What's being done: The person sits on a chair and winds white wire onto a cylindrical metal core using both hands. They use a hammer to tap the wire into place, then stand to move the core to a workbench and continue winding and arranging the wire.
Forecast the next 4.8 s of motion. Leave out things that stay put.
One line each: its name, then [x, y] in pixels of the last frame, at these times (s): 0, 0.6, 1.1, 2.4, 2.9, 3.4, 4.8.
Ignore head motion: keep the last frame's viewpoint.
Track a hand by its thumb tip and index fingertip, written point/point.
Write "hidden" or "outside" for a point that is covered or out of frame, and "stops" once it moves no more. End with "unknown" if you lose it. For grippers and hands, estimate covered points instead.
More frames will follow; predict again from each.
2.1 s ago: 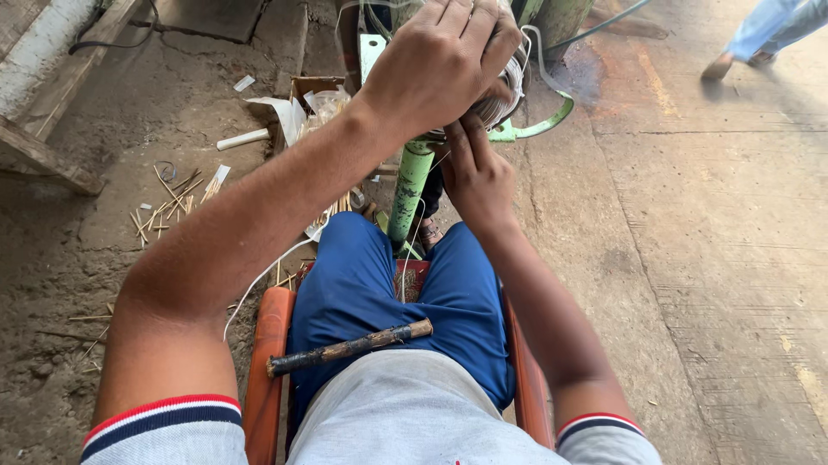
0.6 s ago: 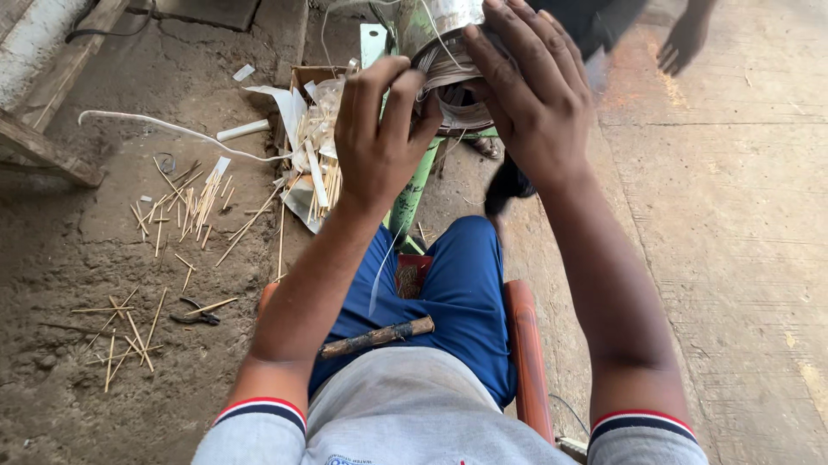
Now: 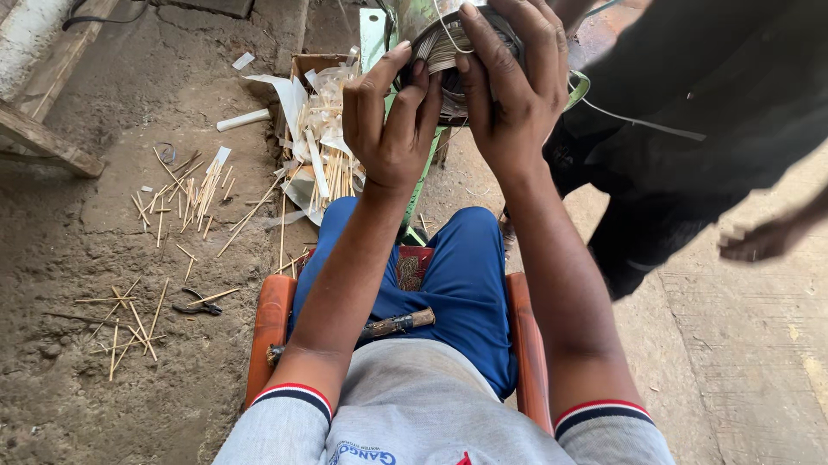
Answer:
cylindrical metal motor core with white wire windings: [463, 45] [452, 42] [458, 42] [466, 35] [464, 85] stops
worn wooden-handled hammer: [378, 328] [378, 328] [378, 328] [378, 328] [378, 328] [280, 294] hidden
left hand: [434, 71]/[422, 86] [460, 61]/outside [431, 55]/[435, 1] [462, 136]/[469, 93] [371, 273]/[371, 260] [277, 332]/[264, 323] unknown
right hand: [460, 51]/[472, 11] [471, 58]/outside [484, 32]/outside [473, 137]/[481, 85] [466, 243]/[474, 218] [446, 307]/[449, 285] [609, 24]/[598, 37]

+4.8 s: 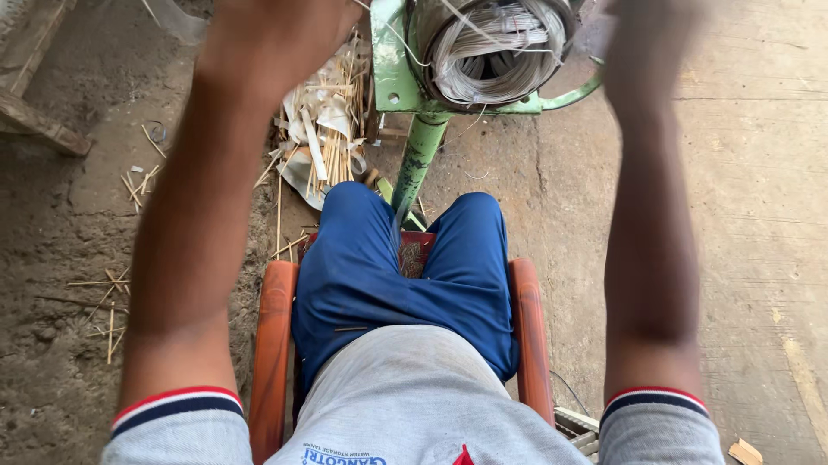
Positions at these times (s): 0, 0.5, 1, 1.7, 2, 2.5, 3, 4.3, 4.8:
right hand: [632, 5]/[619, 19] [426, 269]/[418, 254] [453, 238]/[446, 213] [488, 180]/[465, 181] [484, 173]/[469, 180] [471, 92]/[486, 44] [438, 254]/[443, 237] [464, 239]/[464, 232] [515, 304]/[543, 277]

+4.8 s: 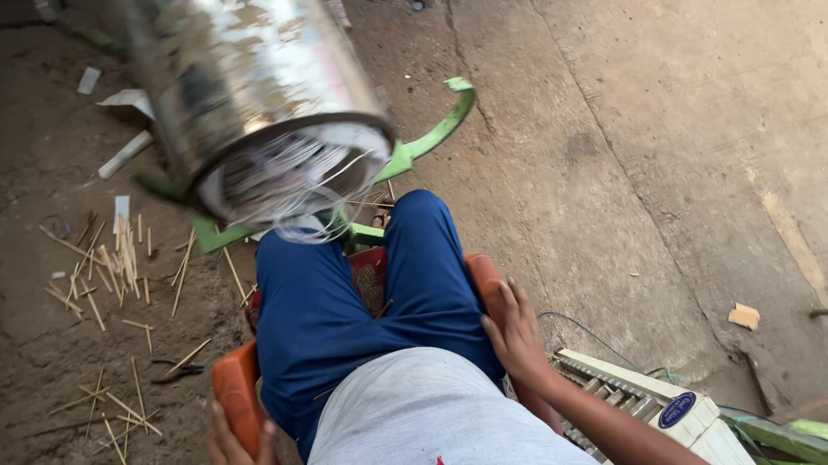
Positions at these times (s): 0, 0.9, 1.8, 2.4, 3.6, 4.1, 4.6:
cylindrical metal motor core with white wire windings: [259, 97] [259, 97] [292, 88] [257, 46] [228, 62] outside outside
left hand: [256, 392]/[215, 382] [250, 445]/[231, 437] outside outside outside/[81, 125] outside outside
right hand: [483, 319]/[504, 281] [502, 335]/[517, 343] [404, 113]/[389, 171] outside/[383, 29] outside outside outside

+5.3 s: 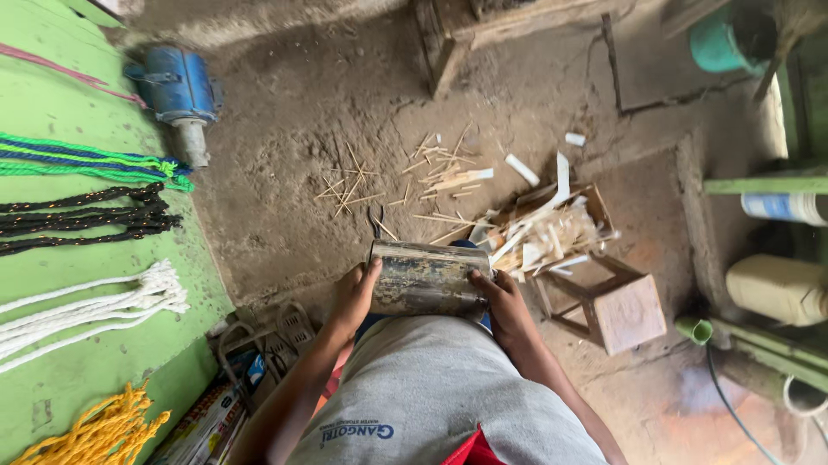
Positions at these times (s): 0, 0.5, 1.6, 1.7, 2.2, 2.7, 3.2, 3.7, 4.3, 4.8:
cylindrical metal motor core with white wire windings: [430, 280] [416, 198] outside outside outside outside outside outside outside outside
left hand: [374, 261]/[370, 287] [372, 191]/[364, 216] outside outside outside unknown
right hand: [476, 273]/[470, 271] [460, 176]/[454, 177] outside outside outside outside outside outside outside outside

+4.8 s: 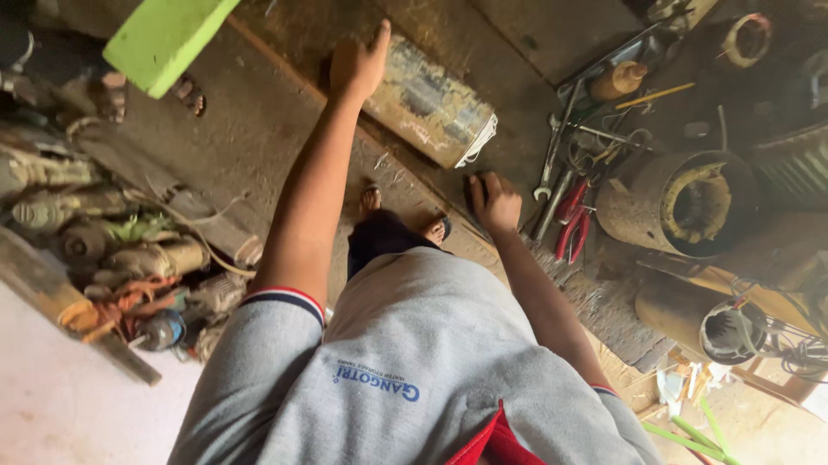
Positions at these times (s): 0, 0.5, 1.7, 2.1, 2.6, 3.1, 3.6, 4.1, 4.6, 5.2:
cylindrical metal motor core with white wire windings: [428, 102] [425, 115] [425, 124] [421, 128] [420, 126] [419, 125] [402, 163] [307, 43] [294, 26] [387, 55]
dark brown cloth: hidden hidden outside outside outside outside outside outside outside [416, 18]
left hand: [385, 28]/[372, 66] [384, 36]/[372, 60] [382, 50]/[376, 82] [377, 57]/[379, 73] [375, 60]/[375, 78] [373, 60]/[375, 73] [359, 114]/[342, 143] [273, 8]/[248, 21] outside/[228, 10] [401, 30]/[368, 31]
right hand: [474, 180]/[481, 185] [474, 176]/[481, 181] [478, 172]/[484, 182] [476, 176]/[482, 181] [485, 182]/[488, 192] [473, 160]/[472, 151] [458, 145]/[455, 142] [368, 2]/[372, 14] [387, 38]/[408, 56] [433, 124]/[443, 136]

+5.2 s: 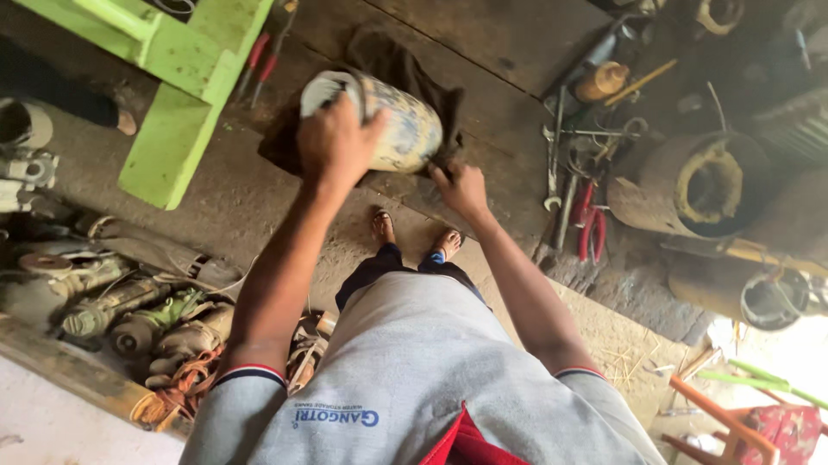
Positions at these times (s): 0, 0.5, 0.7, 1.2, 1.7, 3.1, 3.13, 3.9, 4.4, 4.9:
cylindrical metal motor core with white wire windings: [375, 123] [494, 166] [483, 162] [480, 177] [480, 177] [483, 182] [480, 183] [490, 154] stops
dark brown cloth: [395, 84] [400, 147] [409, 140] stops
left hand: [387, 110]/[356, 118] [537, 215]/[522, 192] [529, 215]/[513, 186] [441, 208]/[422, 176] [374, 179]/[369, 151] [457, 215]/[454, 188] [460, 216]/[456, 192] [479, 204]/[477, 157] [509, 206]/[492, 167] [456, 201]/[452, 158]
right hand: [432, 168]/[443, 176] [466, 233]/[467, 237] [487, 243]/[485, 239] [591, 141]/[609, 103] unknown

